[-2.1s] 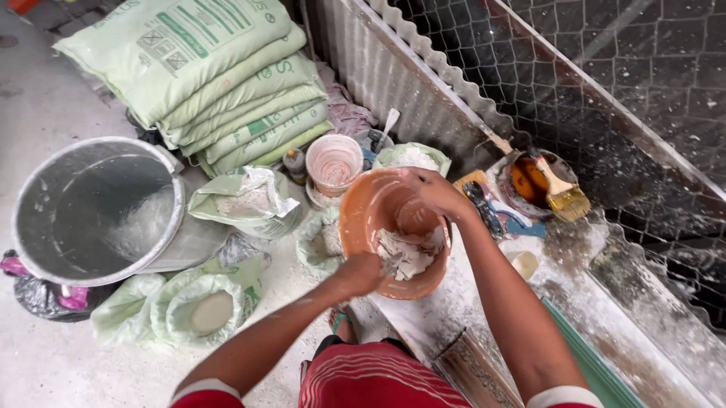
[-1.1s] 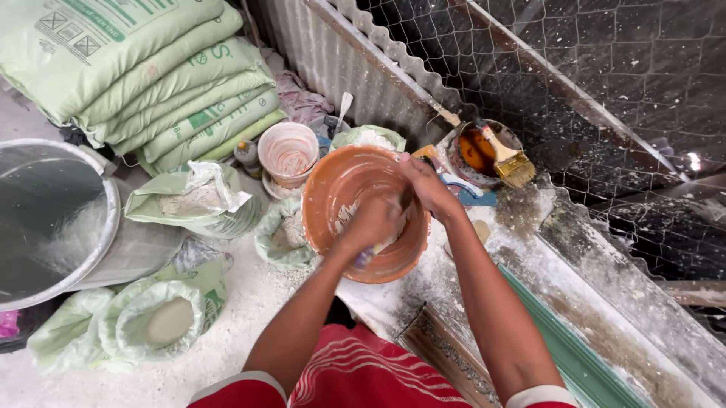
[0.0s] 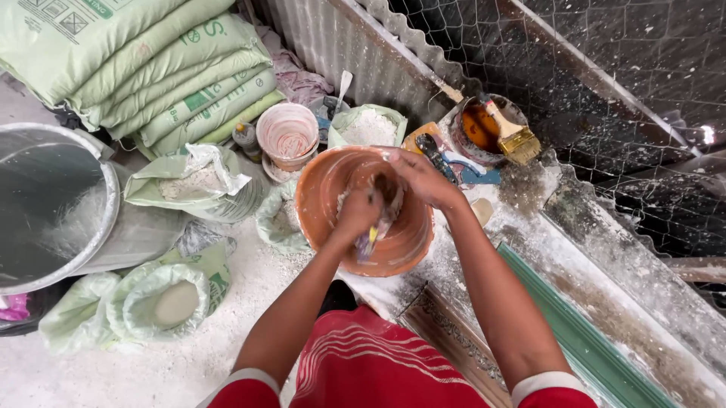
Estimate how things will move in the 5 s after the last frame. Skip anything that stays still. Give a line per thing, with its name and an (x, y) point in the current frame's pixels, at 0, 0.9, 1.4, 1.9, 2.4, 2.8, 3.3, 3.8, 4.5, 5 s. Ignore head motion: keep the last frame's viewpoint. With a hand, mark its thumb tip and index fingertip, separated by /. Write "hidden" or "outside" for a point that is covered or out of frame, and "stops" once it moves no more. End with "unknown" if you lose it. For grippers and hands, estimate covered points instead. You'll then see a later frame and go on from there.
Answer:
orange plastic bucket: (364, 211) (357, 214) (346, 210) (337, 210) (331, 210) (336, 213) (335, 206) stops
scraper with purple and yellow handle: (370, 236) (364, 232) hidden hidden hidden hidden hidden hidden (306, 213) (293, 212)
left hand: (382, 194)/(387, 197) (373, 196)/(368, 194) (363, 218)/(356, 216) (330, 221)/(328, 221) (329, 242)/(324, 244) (311, 186)/(310, 181) (305, 184)/(302, 169) (315, 187)/(313, 173) (354, 204)/(349, 202) (339, 198)/(338, 197)
right hand: (391, 156)/(376, 154) (357, 162)/(346, 163) (335, 158)/(327, 160) (336, 149)/(331, 153) (319, 148)/(319, 150) (311, 151)/(309, 153) (323, 146)/(323, 151) (334, 145)/(331, 150) (328, 153)/(326, 158) (329, 151)/(327, 153)

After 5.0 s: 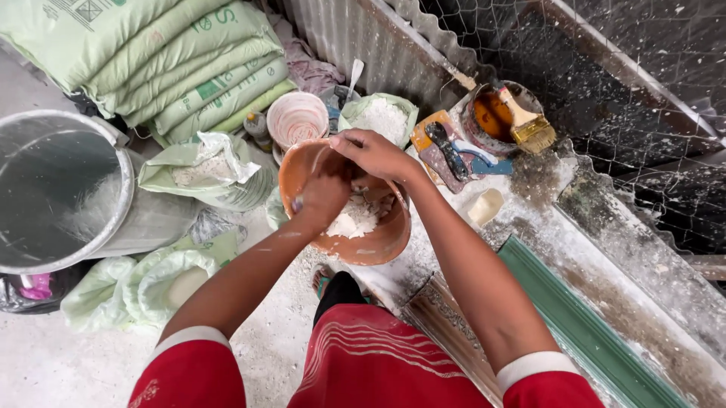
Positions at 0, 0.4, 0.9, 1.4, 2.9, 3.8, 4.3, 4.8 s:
orange plastic bucket: (345, 202) (342, 204) (350, 207) (361, 201) (484, 235) (354, 224) (273, 240) (268, 188)
scraper with purple and yellow handle: (298, 204) hidden hidden hidden (360, 180) (399, 188) stops
left hand: (345, 191)/(344, 190) (351, 202)/(349, 205) (363, 193)/(363, 191) (386, 181)/(382, 177) (372, 202)/(373, 194) (288, 222)/(308, 211) (220, 258)/(249, 247) (204, 223)/(230, 214)
right hand: (334, 144)/(333, 146) (333, 145)/(332, 146) (339, 148)/(335, 151) (359, 143)/(352, 148) (528, 260)/(521, 246) (407, 206)/(399, 200) (339, 199)/(324, 208) (329, 152)/(309, 162)

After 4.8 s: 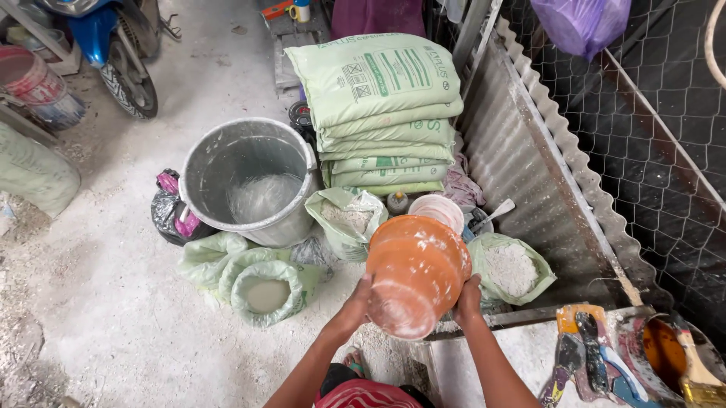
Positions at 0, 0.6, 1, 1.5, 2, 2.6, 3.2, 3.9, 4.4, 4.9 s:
orange plastic bucket: (415, 274) (433, 257) (436, 250) (442, 243) (438, 250) (437, 265) (427, 281) (452, 320) (503, 399) outside
left hand: (366, 277)/(378, 277) (426, 263)/(407, 230) (479, 301)/(474, 257) (492, 288)/(484, 243) (485, 291)/(477, 248) (466, 286)/(458, 244) (362, 261)/(382, 262) (405, 285)/(400, 271) (468, 348)/(464, 329) (492, 354)/(490, 340)
right hand: (477, 274)/(452, 270) (472, 275)/(457, 263) (471, 282)/(464, 256) (481, 272)/(477, 244) (473, 282)/(466, 262) (478, 284)/(467, 268) (507, 272)/(498, 278) (505, 333)/(514, 306) outside/(557, 404) outside

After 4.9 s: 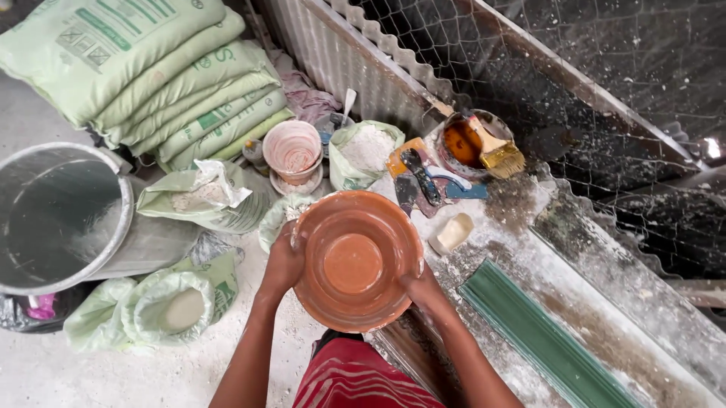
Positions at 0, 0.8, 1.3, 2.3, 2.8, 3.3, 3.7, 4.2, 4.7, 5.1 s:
orange plastic bucket: (356, 261) (405, 279) (398, 277) (384, 263) (378, 252) (343, 227) (331, 240) (330, 238) (322, 233) (317, 233)
wide wooden-handled paintbrush: (493, 147) (493, 147) (492, 158) (480, 130) (378, 103) (280, 228) (344, 226) (353, 247) (330, 228) (300, 243)
left hand: (304, 231)/(304, 221) (426, 145)/(427, 138) (496, 152)/(489, 156) (484, 141)/(490, 129) (369, 105)/(376, 98) (291, 219)/(294, 208) (337, 233)/(342, 229) (346, 242)/(345, 238) (327, 232)/(330, 218) (308, 247)/(303, 221)
right hand: (403, 277)/(402, 253) (444, 308)/(448, 297) (437, 307)/(444, 301) (427, 287)/(433, 279) (412, 282)/(414, 271) (380, 252)/(384, 222) (371, 261)/(374, 216) (371, 264)/(375, 217) (363, 260)/(371, 216) (355, 266)/(364, 219)

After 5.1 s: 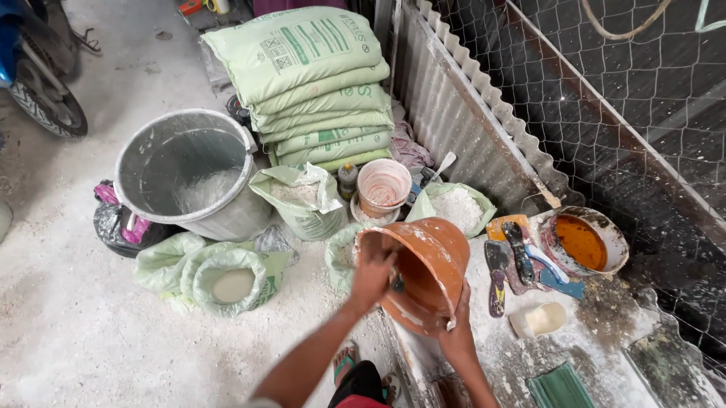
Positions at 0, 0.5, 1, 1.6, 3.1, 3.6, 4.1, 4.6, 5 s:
orange plastic bucket: (414, 273) (411, 269) (421, 275) (417, 278) (426, 290) (421, 291) (417, 289) stops
wide wooden-handled paintbrush: (392, 275) (393, 285) (422, 272) (397, 286) (454, 301) (447, 297) (451, 317) (439, 333) (437, 337)
left hand: (395, 283)/(401, 256) (397, 288)/(402, 263) (418, 275)/(417, 270) (403, 287)/(407, 267) (446, 281)/(453, 273) (435, 287)/(437, 282) (434, 308)/(434, 307) (432, 311)/(445, 303) (432, 338)/(440, 316)
right hand: (440, 321)/(468, 278) (441, 318)/(470, 281) (460, 320)/(476, 263) (455, 325)/(477, 281) (456, 248)/(447, 236) (437, 243)/(429, 232) (429, 237)/(421, 228) (429, 228)/(424, 219) (434, 236)/(428, 226)

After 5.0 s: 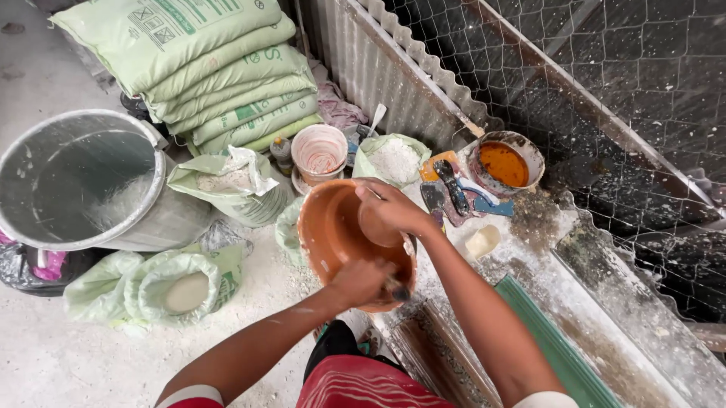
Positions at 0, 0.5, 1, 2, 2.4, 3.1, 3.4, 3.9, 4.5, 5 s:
orange plastic bucket: (356, 244) (352, 249) (371, 243) (367, 257) (358, 263) (368, 259) (366, 264) (369, 255) stops
wide wooden-handled paintbrush: (389, 286) (367, 268) (333, 212) (388, 275) (384, 257) (383, 247) (391, 257) (388, 280) (385, 286) (335, 243)
left hand: (385, 288)/(388, 266) (354, 270)/(348, 263) (343, 217)/(334, 208) (385, 260)/(402, 244) (376, 247)/(372, 237) (367, 242)/(368, 242) (385, 253)/(380, 255) (387, 278)/(375, 283) (396, 294)/(387, 289) (344, 246)/(333, 237)
right hand: (362, 191)/(357, 182) (354, 197)/(349, 189) (388, 192)/(379, 187) (371, 211)/(363, 201) (357, 220)/(348, 208) (378, 215)/(366, 207) (370, 219)/(360, 209) (385, 205)/(373, 196) (390, 203)/(379, 198) (407, 209)/(397, 203)

